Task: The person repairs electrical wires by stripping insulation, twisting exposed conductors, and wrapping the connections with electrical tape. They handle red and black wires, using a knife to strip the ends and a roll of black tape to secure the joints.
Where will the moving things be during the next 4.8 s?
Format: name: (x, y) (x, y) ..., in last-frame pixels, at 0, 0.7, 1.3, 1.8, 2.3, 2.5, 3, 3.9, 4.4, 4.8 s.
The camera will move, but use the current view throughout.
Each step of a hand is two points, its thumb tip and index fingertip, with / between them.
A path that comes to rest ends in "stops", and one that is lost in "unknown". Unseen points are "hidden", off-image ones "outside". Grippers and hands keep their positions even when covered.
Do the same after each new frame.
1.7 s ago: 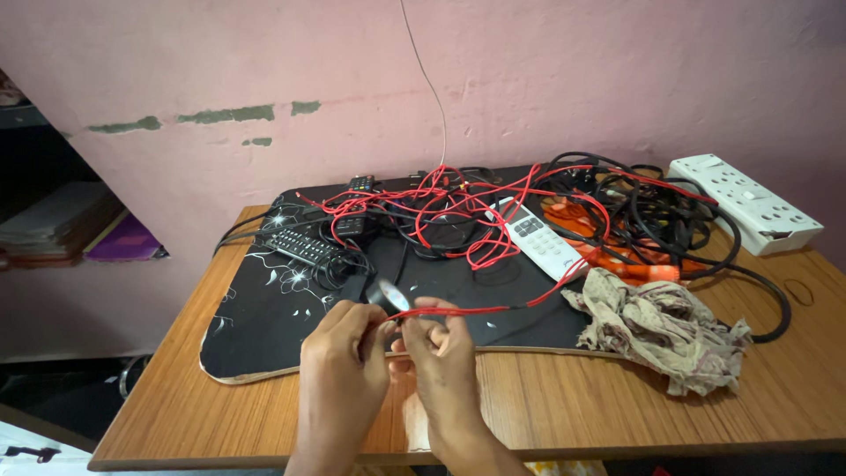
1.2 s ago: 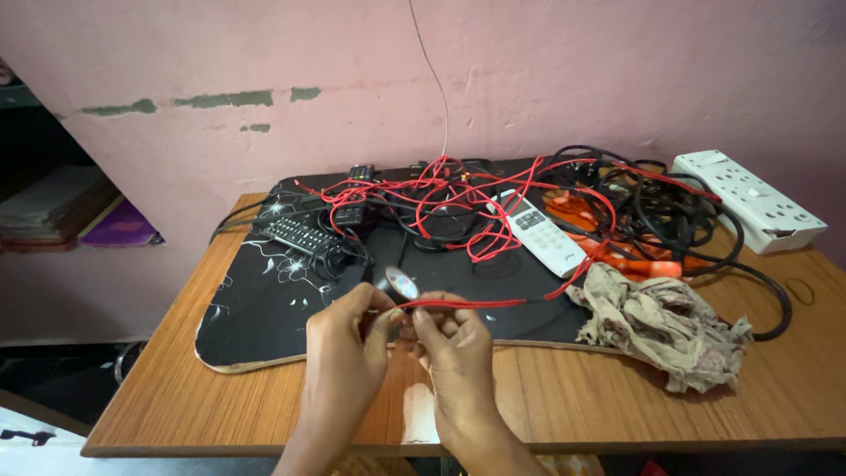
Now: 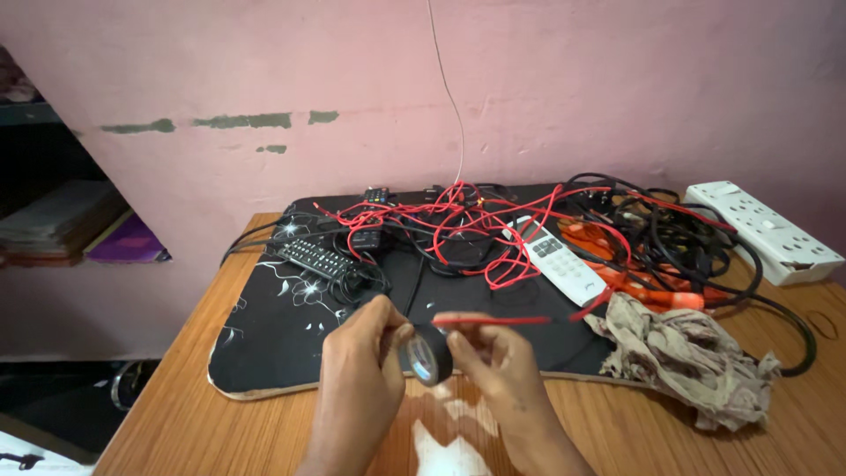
roll of black electrical tape: (428, 354) (435, 314) (446, 382) (422, 350) (415, 350) (432, 325) (448, 322) (448, 380) (436, 330) (430, 335)
long red wire with taped joints: (476, 320) (478, 329) (486, 346) (459, 320) (462, 319) (484, 328) (496, 350) (492, 348) (484, 341) (479, 332)
left hand: (401, 329)/(392, 332) (413, 342)/(417, 342) (425, 354)/(425, 376) (392, 324)/(393, 330) (392, 325)/(394, 331) (415, 336)/(414, 348) (432, 354)/(435, 362) (422, 345)/(422, 350) (420, 346)/(419, 375) (415, 344)/(420, 374)
right hand: (453, 337)/(442, 329) (436, 352)/(435, 337) (439, 348)/(439, 344) (457, 338)/(441, 362) (428, 369)/(427, 360) (430, 354)/(440, 330) (442, 345)/(441, 325) (445, 355)/(438, 335) (427, 365)/(449, 316) (442, 350)/(442, 336)

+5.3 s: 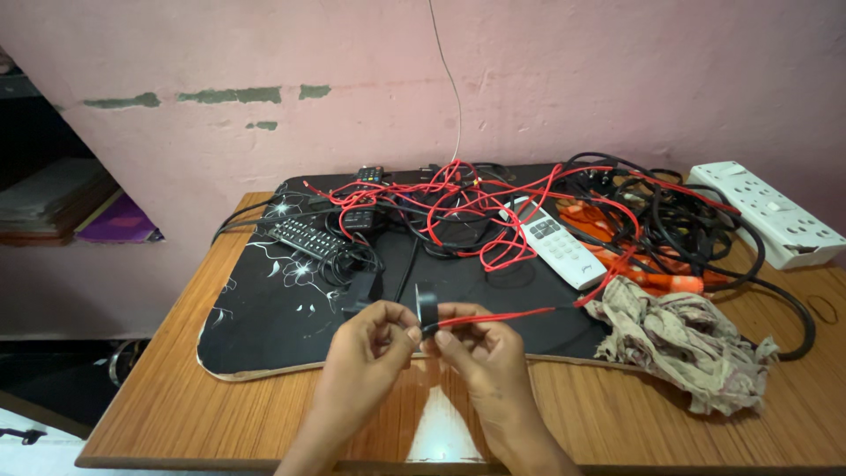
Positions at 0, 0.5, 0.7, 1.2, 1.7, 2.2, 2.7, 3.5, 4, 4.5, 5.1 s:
roll of black electrical tape: (426, 309) (435, 318) (444, 322) (460, 348) (447, 335) (441, 334) (452, 329) (464, 327) (471, 321) (475, 320) (456, 312)
long red wire with taped joints: (476, 319) (486, 321) (490, 316) (495, 326) (469, 288) (465, 294) (467, 299) (463, 294) (466, 284) (466, 286) (459, 283)
left hand: (418, 332)/(416, 332) (417, 337)/(412, 319) (416, 330)/(424, 327) (427, 318)/(441, 357) (439, 360)/(431, 320) (414, 327)/(413, 328) (407, 334)/(415, 327) (410, 330)/(411, 326) (446, 312)/(438, 298) (443, 315)/(444, 304) (445, 321)/(433, 325)
right hand: (440, 334)/(436, 316) (448, 340)/(442, 311) (457, 331)/(462, 290) (464, 327)/(454, 294) (443, 352)/(438, 313) (448, 347)/(445, 323) (434, 341)/(433, 308) (437, 332)/(439, 317) (443, 320)/(451, 305) (450, 324)/(452, 306) (448, 322)/(448, 299)

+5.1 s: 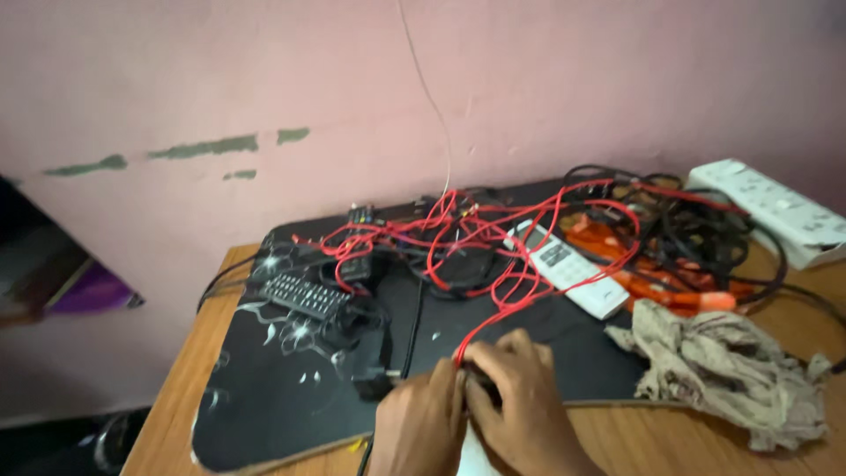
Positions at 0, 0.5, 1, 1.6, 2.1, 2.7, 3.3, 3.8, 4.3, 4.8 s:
roll of black electrical tape: (482, 383) (484, 378) (482, 378) (513, 347) (509, 364) hidden hidden (835, 409) stops
long red wire with taped joints: (473, 333) (471, 333) (469, 339) (562, 358) (452, 367) (447, 362) (422, 320) (412, 335) (382, 362) (496, 203)
left hand: (462, 376)/(450, 381) (461, 375)/(446, 387) (455, 379)/(446, 386) (521, 409)/(512, 406) (425, 405)/(416, 394) (403, 409)/(408, 371) (387, 360)/(380, 300) (369, 377)/(362, 325) (361, 373)/(334, 317) (351, 417)/(373, 420)
right hand: (467, 380)/(465, 354) (461, 380)/(461, 364) (458, 384)/(460, 366) (478, 344)/(484, 341) (483, 354)/(487, 317) (476, 352)/(486, 320) outside (608, 337)/(614, 305) (382, 365)/(374, 346) (524, 194)/(517, 184)

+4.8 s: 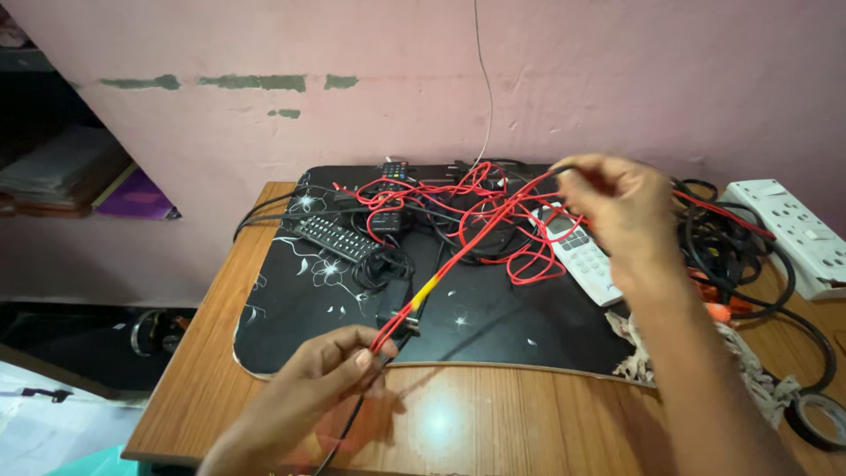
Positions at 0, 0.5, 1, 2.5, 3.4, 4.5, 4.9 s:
long red wire with taped joints: (535, 182) (533, 163) (548, 195) (512, 233) (527, 220) (504, 242) (494, 248)
left hand: (371, 352)/(389, 358) (261, 192)/(260, 188) (263, 305)/(261, 338) (32, 316)/(25, 320) (164, 283)/(165, 261) (398, 268)/(395, 259) (381, 277)/(380, 272)
right hand: (562, 178)/(557, 168) (578, 187)/(570, 176) (589, 191)/(594, 178) (562, 245)/(558, 238) (577, 247)/(576, 241) (544, 241)/(541, 233) (544, 244)/(539, 235)

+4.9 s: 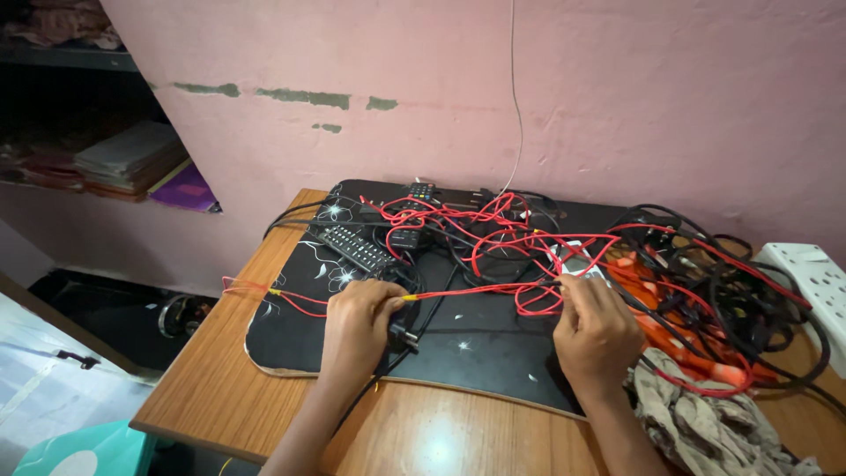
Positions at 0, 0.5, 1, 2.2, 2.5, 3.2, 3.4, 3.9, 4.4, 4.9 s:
long red wire with taped joints: (516, 286) (441, 299) (486, 301) (496, 344) (486, 355) (476, 371) stops
left hand: (400, 299)/(400, 294) (390, 310)/(392, 305) (387, 312)/(388, 308) (382, 328)/(383, 318) (352, 344)/(350, 329) (337, 356)/(338, 348) (341, 357)/(339, 351) (353, 368)/(352, 349) (363, 367)/(358, 356) (360, 364)/(358, 357)
right hand: (568, 288)/(564, 278) (459, 310)/(456, 297) (398, 309)/(403, 309) (399, 331)/(399, 320) (374, 342)/(374, 333) (375, 361)/(377, 355) (375, 360)/(380, 356) (375, 361)/(377, 354) (379, 365)/(381, 356) (381, 366)/(383, 357)

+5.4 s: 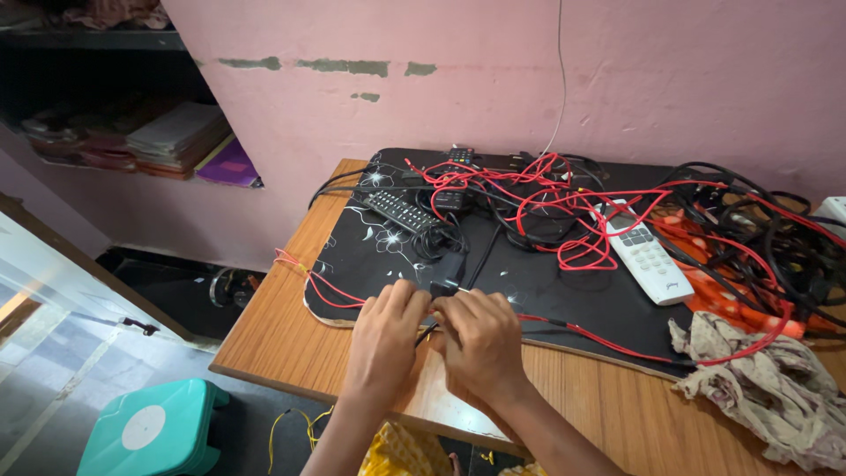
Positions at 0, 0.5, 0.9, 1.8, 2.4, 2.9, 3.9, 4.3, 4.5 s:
long red wire with taped joints: (533, 319) (531, 326) (531, 328) (528, 333) (524, 334) (526, 329) stops
left hand: (418, 322)/(427, 305) (424, 336)/(421, 310) (411, 323)/(424, 328) (418, 317)/(416, 323) (421, 304)/(426, 294) (355, 275)/(358, 277) (406, 318)/(410, 310) (430, 343)/(425, 322) (435, 341)/(432, 305)

